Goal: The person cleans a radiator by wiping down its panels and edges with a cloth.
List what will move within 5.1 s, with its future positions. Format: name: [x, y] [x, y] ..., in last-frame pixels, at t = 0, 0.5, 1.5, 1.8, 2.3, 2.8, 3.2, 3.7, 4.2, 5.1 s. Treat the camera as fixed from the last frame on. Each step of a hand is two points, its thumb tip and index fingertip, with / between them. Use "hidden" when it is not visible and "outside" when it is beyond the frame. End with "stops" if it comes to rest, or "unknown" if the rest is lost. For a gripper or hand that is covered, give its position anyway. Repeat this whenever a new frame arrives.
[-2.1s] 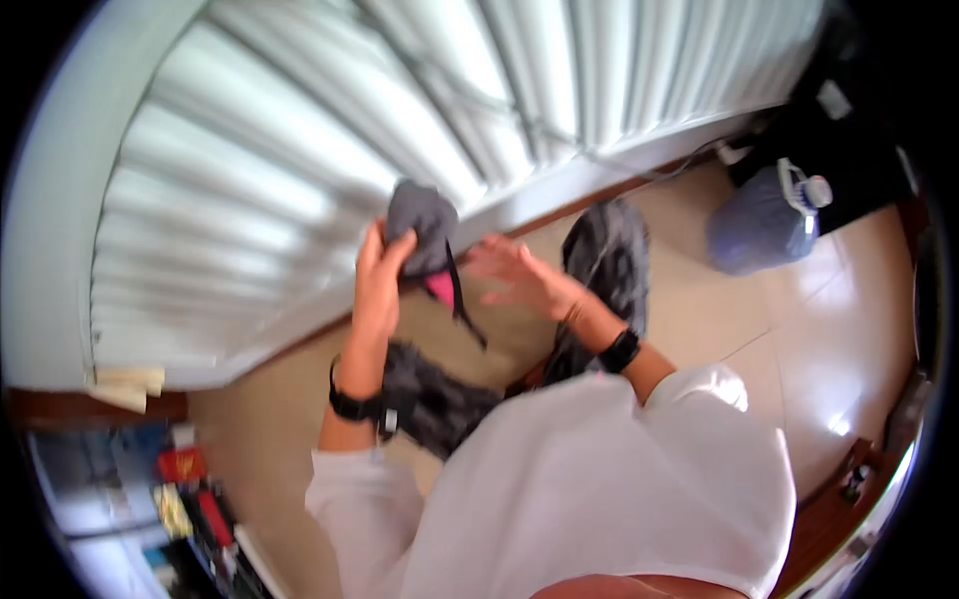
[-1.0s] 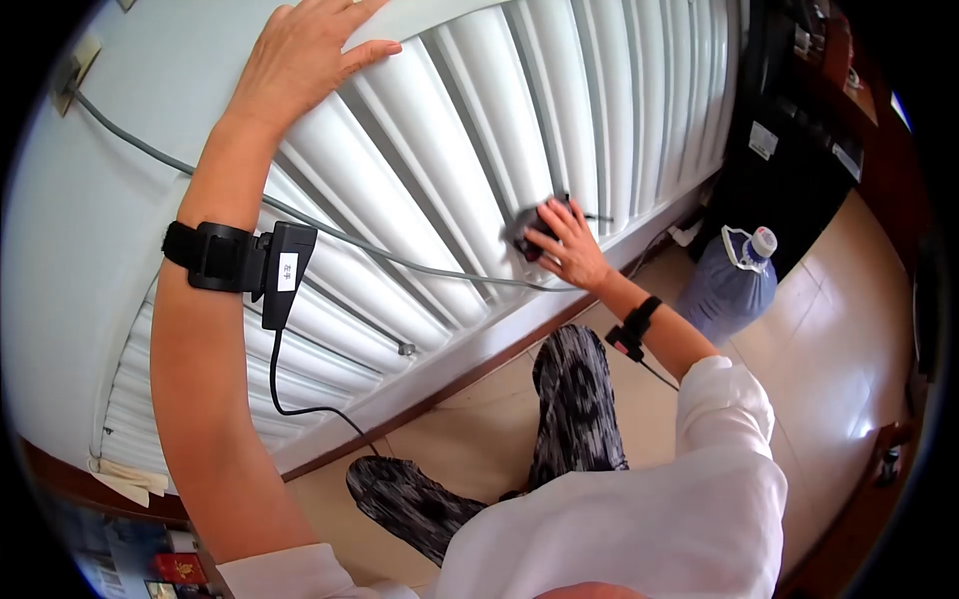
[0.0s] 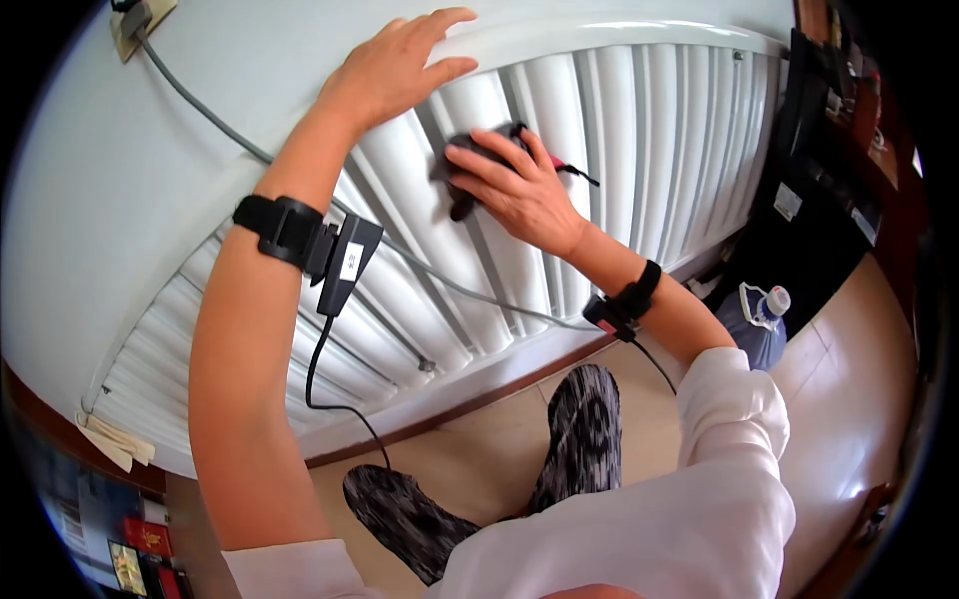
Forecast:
gray and pink cloth: [482, 162] [530, 136] [723, 106] [656, 144] [672, 97] [663, 254] [682, 59] [694, 200] [717, 108] [683, 244]
left hand: [474, 65]/[464, 17] [477, 74]/[488, 16] [487, 85]/[447, 49] [485, 79]/[443, 47] [485, 75]/[455, 39] [486, 84]/[438, 40] [484, 76]/[447, 42] [465, 81]/[428, 43] [480, 78]/[443, 40] [465, 84]/[423, 40]
right hand: [486, 194]/[461, 177] [544, 156]/[521, 140] [725, 89]/[720, 86] [636, 167]/[643, 142] [652, 107]/[672, 81] [656, 253]/[673, 255] [676, 57]/[698, 48] [691, 201]/[703, 198] [711, 103]/[725, 108] [677, 240]/[689, 242]

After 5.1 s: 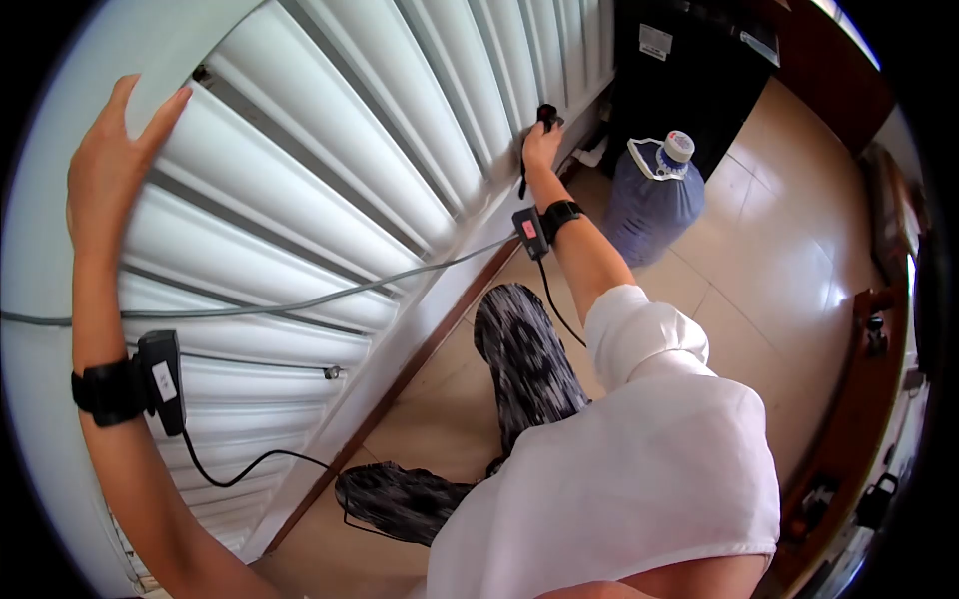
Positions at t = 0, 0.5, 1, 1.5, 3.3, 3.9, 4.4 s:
gray and pink cloth: [547, 123] [428, 22] [464, 115] [449, 84] [406, 189] outside [429, 185]
left hand: [180, 104]/[135, 86] [187, 84]/[141, 69] [187, 110]/[141, 76] [190, 77]/[147, 62] [185, 88]/[129, 81] [181, 79]/[138, 68] [188, 69]/[138, 74]
right hand: [537, 121]/[553, 119] [399, 40]/outside [446, 147]/[454, 106] [451, 119]/[440, 74] [406, 244]/[377, 215] [276, 96]/[232, 66] [420, 231]/[396, 210]

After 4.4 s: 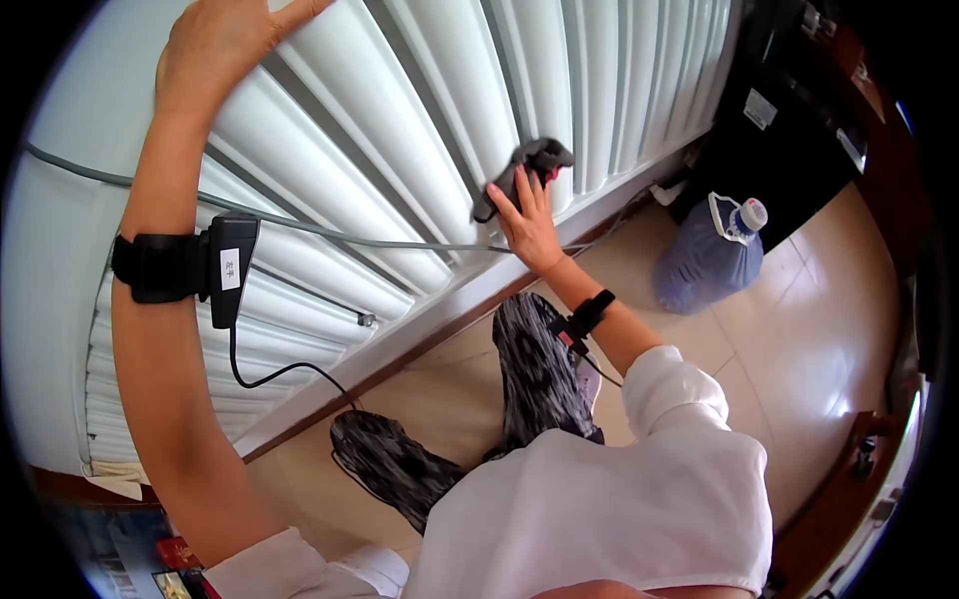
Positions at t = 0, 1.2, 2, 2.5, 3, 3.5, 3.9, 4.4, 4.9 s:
gray and pink cloth: [523, 174] [576, 167] [641, 25] [633, 155] outside [659, 144] [686, 23] [694, 82] [682, 80]
left hand: outside outside outside outside outside outside outside [325, 2]/outside outside
right hand: [500, 213]/[486, 187] [529, 173]/[583, 155] [588, 33]/[636, 10] [621, 124]/[641, 143] outside [652, 122]/[670, 138] outside/[689, 11] [679, 60]/[703, 66] [684, 59]/[681, 71]

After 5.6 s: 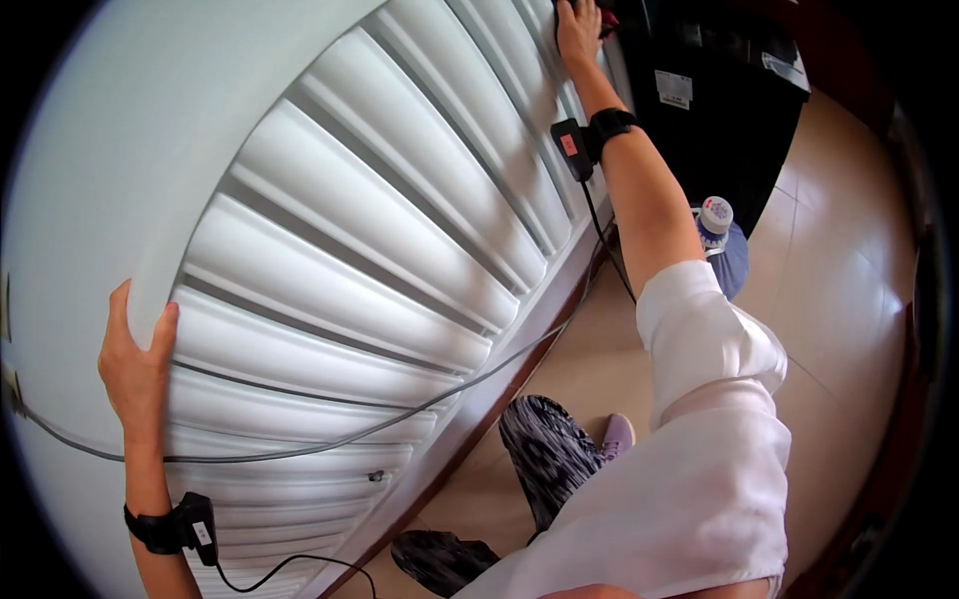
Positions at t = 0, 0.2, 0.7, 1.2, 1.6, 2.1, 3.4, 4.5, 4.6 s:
gray and pink cloth: [587, 19] [602, 67] [616, 151] outside [592, 106] [582, 217] [555, 255] [542, 246] [546, 262]
left hand: [162, 310]/[131, 282] [160, 312]/[129, 285] [163, 304]/[127, 281] [163, 292]/[128, 272] [164, 294]/[132, 273] [161, 288]/[124, 266] [157, 290]/[119, 270] [163, 289]/[126, 267] [166, 290]/[125, 272]
right hand: [559, 6]/outside [594, 58]/[609, 53] [606, 131]/[611, 142] outside [565, 95]/[592, 85] [559, 207]/[573, 194] [533, 255]/[559, 233] [499, 257]/[523, 223] [511, 266]/[539, 237]

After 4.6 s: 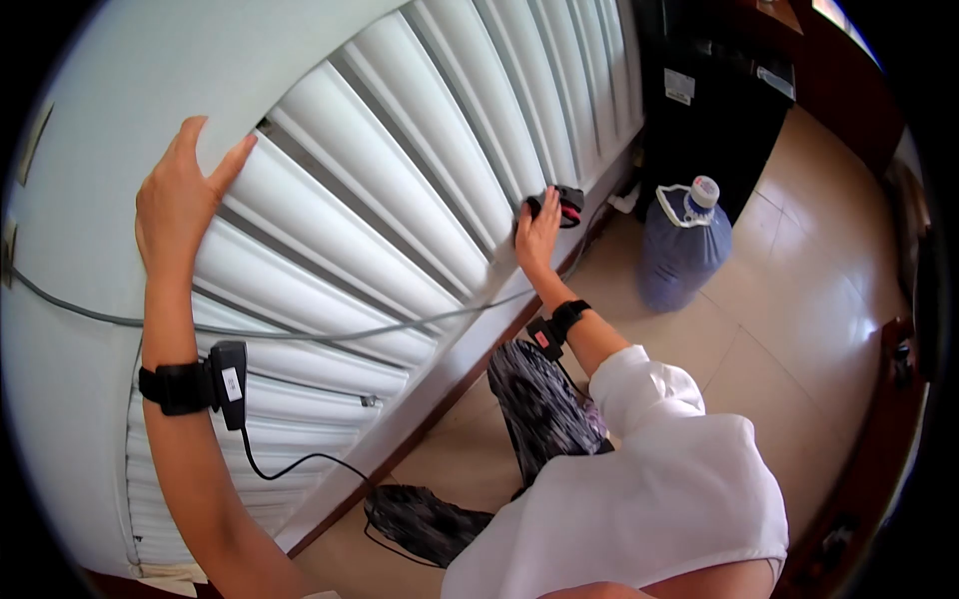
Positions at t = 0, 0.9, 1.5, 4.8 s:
gray and pink cloth: [554, 207] [473, 147] [520, 259] hidden
left hand: [247, 145]/[200, 130] [227, 159]/[195, 124] [242, 146]/[203, 122] unknown
right hand: [525, 206]/[550, 186] [445, 183]/[453, 134] [517, 261]/[518, 225] unknown

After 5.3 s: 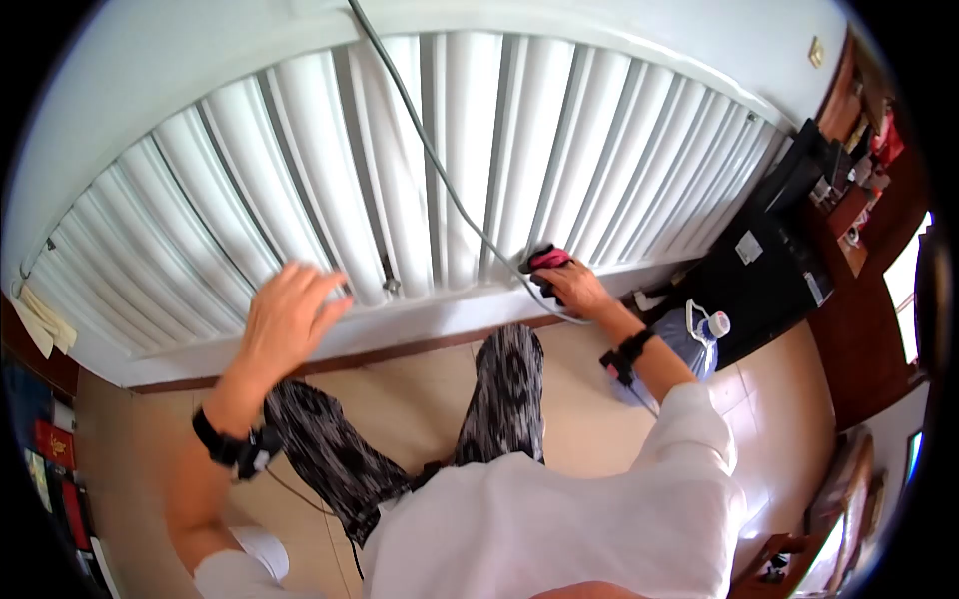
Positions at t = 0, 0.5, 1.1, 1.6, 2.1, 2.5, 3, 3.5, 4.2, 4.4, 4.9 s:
gray and pink cloth: [547, 268] [393, 327] [114, 112] [197, 104] [204, 75] [315, 126] [356, 270] [313, 143] [376, 133] [381, 121] [386, 210]
left hand: [347, 300]/[340, 279] [380, 328]/[374, 310] [159, 125]/[146, 119] [232, 118]/[215, 71] [240, 100]/[239, 51] [358, 158]/[348, 105] [369, 282]/[376, 249] [331, 150]/[331, 94] [409, 172]/[409, 112] [419, 161]/[414, 103] [403, 242]/[414, 200]
right hand: [553, 281]/[539, 266] [403, 299]/[390, 305] [447, 337]/[447, 318] [443, 347]/[441, 325] [448, 353]/[445, 335] [445, 355]/[442, 341] [451, 359]/[446, 345] [465, 541]/[431, 547] [324, 529]/[311, 529] [346, 520]/[334, 522] [428, 369]/[419, 366]

